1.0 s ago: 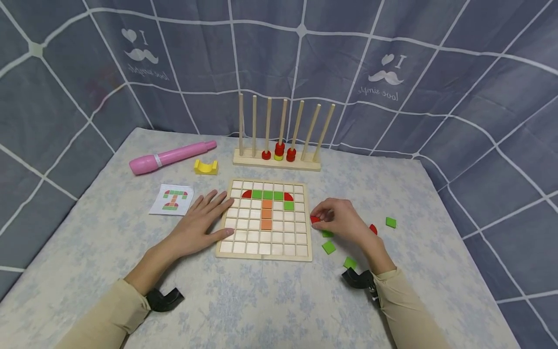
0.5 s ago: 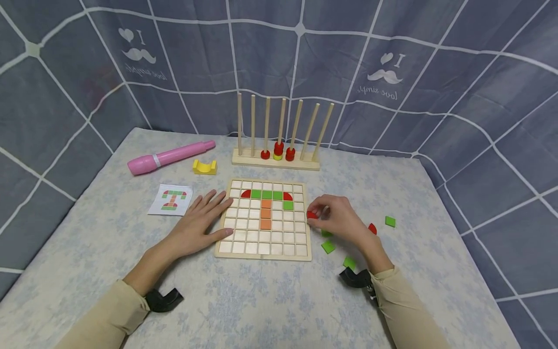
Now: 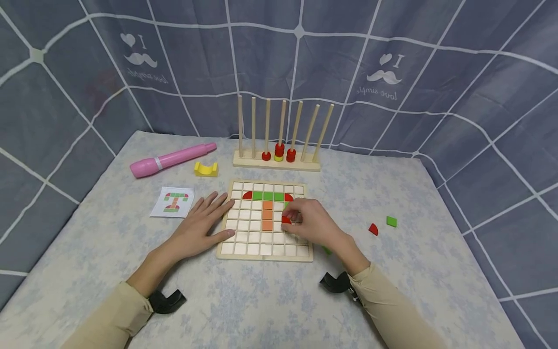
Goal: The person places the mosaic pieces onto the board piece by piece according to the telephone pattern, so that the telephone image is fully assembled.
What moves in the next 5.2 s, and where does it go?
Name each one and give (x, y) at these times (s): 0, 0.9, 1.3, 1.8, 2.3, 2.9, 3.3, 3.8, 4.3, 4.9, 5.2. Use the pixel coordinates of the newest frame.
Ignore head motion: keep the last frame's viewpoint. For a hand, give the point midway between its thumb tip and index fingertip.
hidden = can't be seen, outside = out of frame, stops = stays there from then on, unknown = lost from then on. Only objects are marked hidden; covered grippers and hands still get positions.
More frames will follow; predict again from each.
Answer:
red quarter-circle tile: (373, 230) (373, 230) (373, 230) hidden hidden (369, 227) (356, 226) (304, 216) (264, 218) (255, 222) (256, 223)
right hand: (280, 224) (269, 229) (276, 225) (320, 220) (361, 220) (364, 230) (350, 228) (298, 219) (257, 220) (249, 227) (250, 228)

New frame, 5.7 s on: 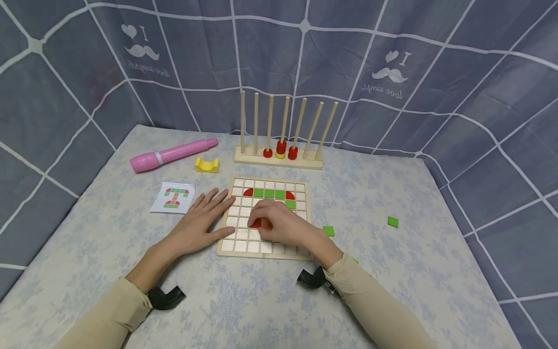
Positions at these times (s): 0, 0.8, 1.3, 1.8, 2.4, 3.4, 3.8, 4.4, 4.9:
green square tile: (392, 222) (392, 222) (392, 222) (392, 222) (390, 223) (287, 206) (253, 200) (246, 202) (247, 200)
right hand: (251, 229) (292, 222) (325, 221) (374, 215) (382, 223) (279, 207) (246, 201) (238, 203) (238, 201)

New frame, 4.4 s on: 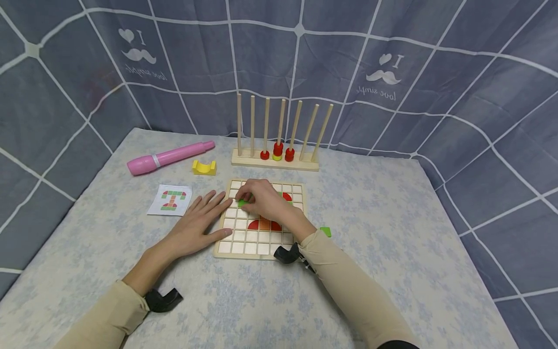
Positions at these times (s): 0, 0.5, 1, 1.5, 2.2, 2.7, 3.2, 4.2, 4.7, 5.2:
green square tile: (326, 232) (326, 232) (326, 232) (326, 232) (325, 231) (326, 230) (294, 231) (276, 237) stops
right hand: (235, 204) (235, 203) (245, 202) (302, 207) (316, 230) (318, 232) (286, 234) (270, 240) (279, 238) (314, 236)

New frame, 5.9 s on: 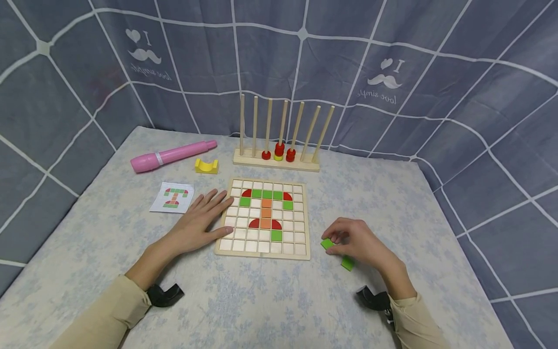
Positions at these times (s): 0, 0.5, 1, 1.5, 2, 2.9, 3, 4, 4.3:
green square tile: (328, 244) (326, 243) (321, 238) (277, 233) (265, 236) stops
right hand: (323, 247) (322, 244) (317, 240) (273, 235) (259, 238) (308, 238) (313, 238) (344, 262) (345, 263)

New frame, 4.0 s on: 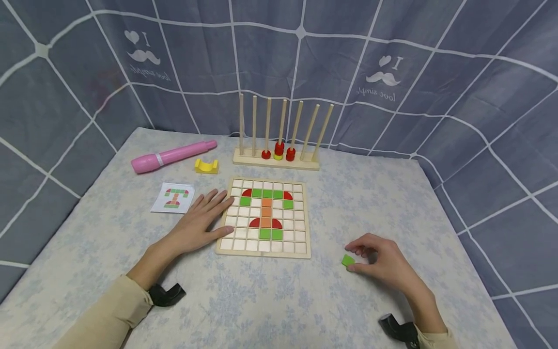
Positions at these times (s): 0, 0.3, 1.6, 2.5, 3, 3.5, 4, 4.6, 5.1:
green square tile: (348, 261) (348, 259) (271, 231) (253, 233) stops
right hand: (345, 260) (345, 261) (267, 235) (250, 230) (265, 216) (275, 205) (287, 202) (275, 202) (266, 200)

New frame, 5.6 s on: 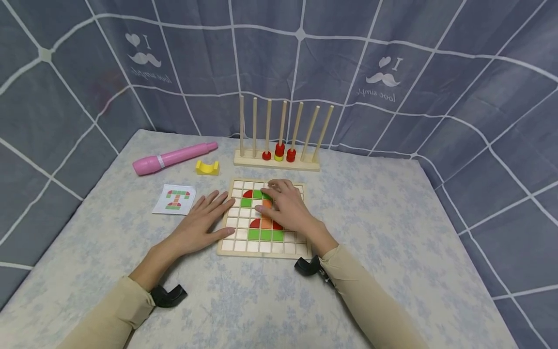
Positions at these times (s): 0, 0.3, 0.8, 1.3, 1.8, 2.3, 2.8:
right hand: (256, 199) (260, 198) (306, 211) (287, 229) (280, 237) (303, 218) (342, 200)

